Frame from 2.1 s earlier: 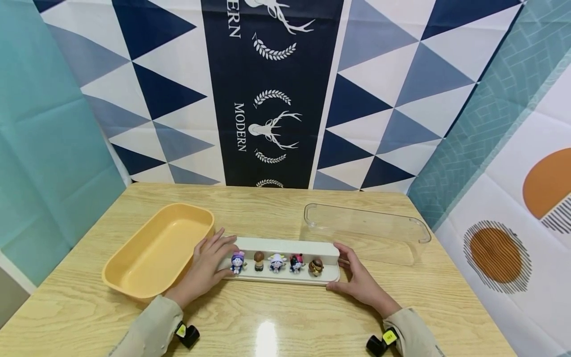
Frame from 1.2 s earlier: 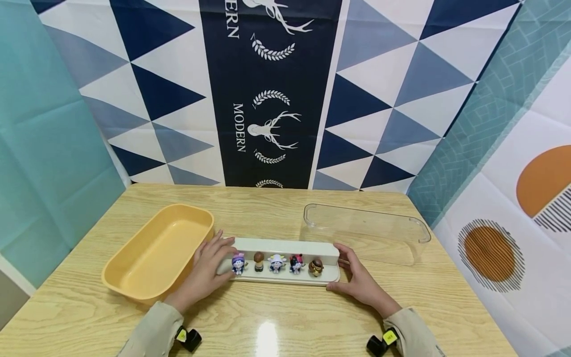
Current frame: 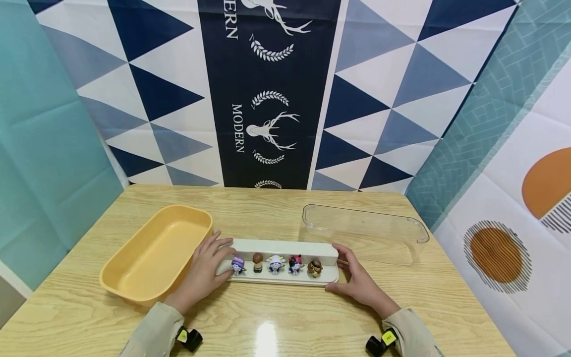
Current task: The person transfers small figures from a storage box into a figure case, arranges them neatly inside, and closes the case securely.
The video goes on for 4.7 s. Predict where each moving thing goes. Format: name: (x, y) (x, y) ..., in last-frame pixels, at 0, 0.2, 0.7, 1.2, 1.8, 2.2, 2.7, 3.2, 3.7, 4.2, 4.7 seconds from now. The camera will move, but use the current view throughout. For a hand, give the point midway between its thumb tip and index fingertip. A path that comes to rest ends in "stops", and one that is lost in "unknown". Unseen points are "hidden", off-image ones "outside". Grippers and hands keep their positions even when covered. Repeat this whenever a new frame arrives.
left hand: (243, 264) (243, 264) (243, 260) (240, 257) (254, 241) (272, 227) (299, 219) (315, 211) (328, 216) stops

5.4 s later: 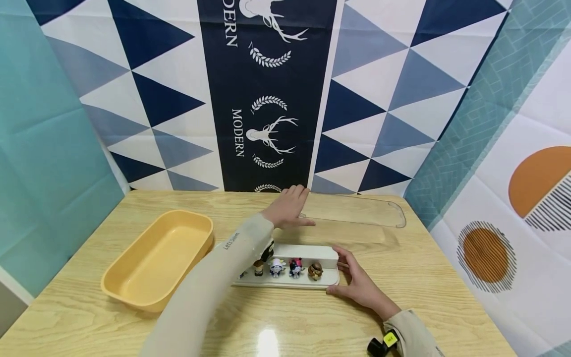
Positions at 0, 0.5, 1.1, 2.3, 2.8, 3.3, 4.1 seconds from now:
clear plastic case cover: (344, 219) (336, 211) (323, 199) (283, 211) (277, 218) (278, 222) (276, 236)
left hand: (322, 207) (313, 198) (292, 187) (248, 197) (239, 203) (238, 210) (238, 222)

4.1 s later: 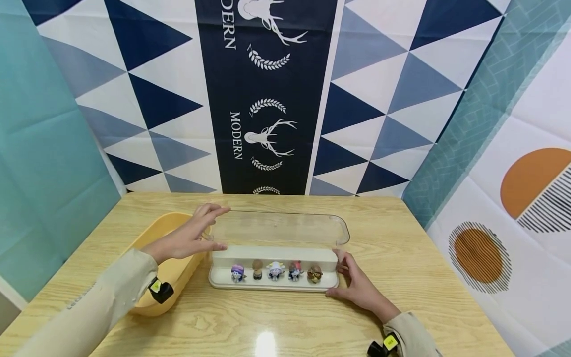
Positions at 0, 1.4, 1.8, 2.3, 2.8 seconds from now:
clear plastic case cover: (277, 239) (277, 250) (276, 254) (276, 258) (276, 260)
left hand: (237, 226) (239, 235) (239, 241) (240, 246) (241, 247)

